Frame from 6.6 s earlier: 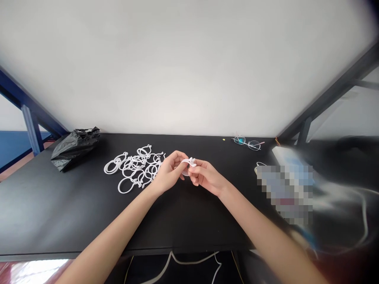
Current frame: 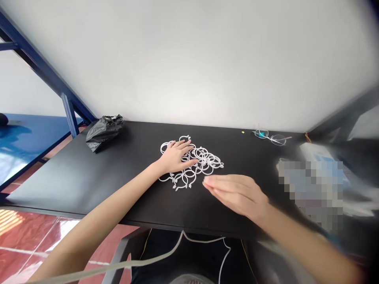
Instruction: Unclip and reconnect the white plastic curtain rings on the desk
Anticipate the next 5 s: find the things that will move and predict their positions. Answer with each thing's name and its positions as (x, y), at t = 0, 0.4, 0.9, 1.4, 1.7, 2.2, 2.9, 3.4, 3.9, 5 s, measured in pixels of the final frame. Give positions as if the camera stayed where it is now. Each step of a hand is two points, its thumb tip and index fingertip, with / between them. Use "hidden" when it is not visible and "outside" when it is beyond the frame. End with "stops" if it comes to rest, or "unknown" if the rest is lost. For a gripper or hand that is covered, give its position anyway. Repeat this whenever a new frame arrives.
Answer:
pile of white curtain rings: (189, 163) (195, 165) (195, 166) (197, 171) (198, 170) (201, 168) (205, 169) stops
white plastic curtain ring: hidden hidden hidden hidden hidden hidden (190, 159) (205, 163) (208, 169) (168, 141)
left hand: (197, 162)/(195, 148) (201, 159)/(200, 147) (192, 155)/(192, 144) (196, 157)/(198, 150) (195, 176)/(199, 151) (202, 174)/(203, 153) (195, 162)/(192, 164) (204, 158)/(201, 160) (207, 169)/(208, 170) (177, 142)/(168, 144)
right hand: (212, 190)/(208, 192) (211, 176)/(209, 178) (230, 159)/(236, 175) (222, 155)/(234, 166) (232, 152)/(231, 167) (211, 167)/(210, 164) (210, 170)/(210, 172) (211, 173)/(211, 160) (214, 174)/(211, 175) (225, 167)/(221, 171)

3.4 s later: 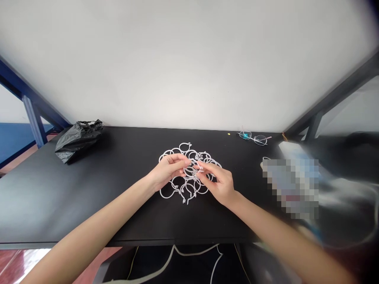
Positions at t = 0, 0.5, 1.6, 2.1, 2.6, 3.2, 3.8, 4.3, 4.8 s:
white plastic curtain ring: (190, 167) (192, 174) (152, 145) (151, 151) stops
white plastic curtain ring: hidden (164, 160) (164, 160) (164, 160) (165, 160) (188, 165) (193, 166) (195, 164) (190, 169)
left hand: (191, 161)/(189, 164) (194, 173)/(195, 173) (163, 146)/(154, 148) (163, 152)/(161, 151) (164, 156)/(166, 158) (186, 165)/(193, 168) (187, 173)/(203, 171) (180, 166)/(192, 163) (190, 163)/(192, 162)
right hand: (199, 176)/(197, 163) (201, 178)/(198, 178) (212, 169)/(209, 173) (204, 170)/(207, 178) (203, 170)/(206, 179) (197, 175)/(195, 163) (197, 172)/(198, 162) (205, 165)/(203, 168) (195, 178)/(193, 168)

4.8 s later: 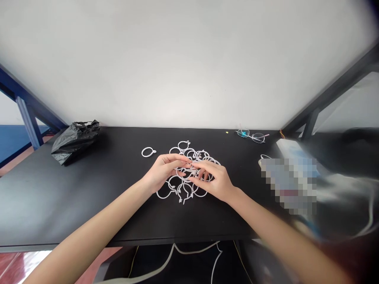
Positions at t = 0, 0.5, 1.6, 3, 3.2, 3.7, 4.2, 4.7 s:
white plastic curtain ring: (188, 168) (190, 170) (148, 151) (142, 153) stops
white plastic curtain ring: hidden hidden hidden (179, 163) (188, 170) (189, 164) (187, 164) (169, 152)
left hand: (187, 162)/(190, 161) (195, 169)/(193, 168) (156, 144)/(150, 144) (180, 167)/(177, 170) (183, 176)/(182, 177) (191, 169)/(192, 162) (190, 169)/(192, 163) (173, 158)/(169, 151)
right hand: (193, 177)/(191, 167) (197, 172)/(195, 172) (202, 169)/(202, 172) (198, 169)/(197, 169) (197, 167)/(193, 163) (199, 165)/(198, 165) (200, 165)/(197, 166) (202, 162)/(198, 157)

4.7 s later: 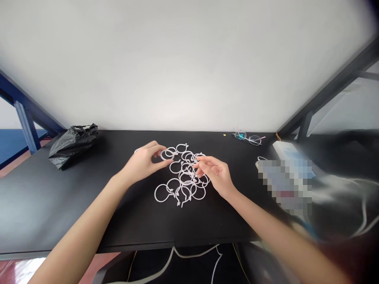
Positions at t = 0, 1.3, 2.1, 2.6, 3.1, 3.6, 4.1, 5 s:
white plastic curtain ring: (166, 155) (150, 160) stops
white plastic curtain ring: (171, 151) (171, 151) (171, 156) (181, 163) stops
left hand: (171, 160)/(166, 153) (153, 162)/(149, 157) (169, 160)/(170, 162) (181, 168)/(182, 169) (187, 173)/(189, 166) (187, 172)/(189, 159) (186, 173)/(188, 160) (186, 169)/(188, 159)
right hand: (199, 165)/(195, 160) (199, 164)/(196, 166) (199, 164)/(196, 167) (193, 170)/(192, 162) (195, 170)/(194, 168) (196, 168)/(196, 166) (195, 168)/(192, 165) (195, 169)/(193, 167)

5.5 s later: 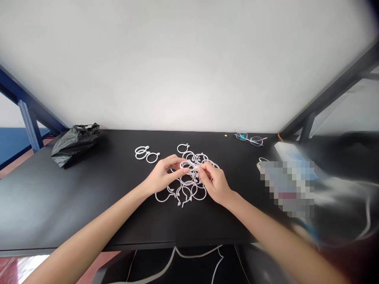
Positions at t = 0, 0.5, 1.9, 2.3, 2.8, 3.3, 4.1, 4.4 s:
white plastic curtain ring: (187, 166) (186, 169) (153, 148) stops
white plastic curtain ring: (182, 148) (182, 148) (182, 148) (184, 149) (193, 165) (189, 172) (186, 176) (187, 177)
left hand: (188, 169)/(190, 164) (188, 174)/(192, 164) (158, 151)/(154, 144) (182, 154)/(184, 152) (187, 171)/(186, 172) (187, 178)/(192, 167) (192, 186)/(194, 174) (193, 188)/(195, 175)
right hand: (199, 169)/(202, 178) (199, 173)/(203, 180) (201, 170)/(199, 169) (202, 169)/(200, 167) (199, 164)/(197, 160) (196, 168)/(195, 168) (198, 177)/(201, 185) (199, 177)/(201, 185)

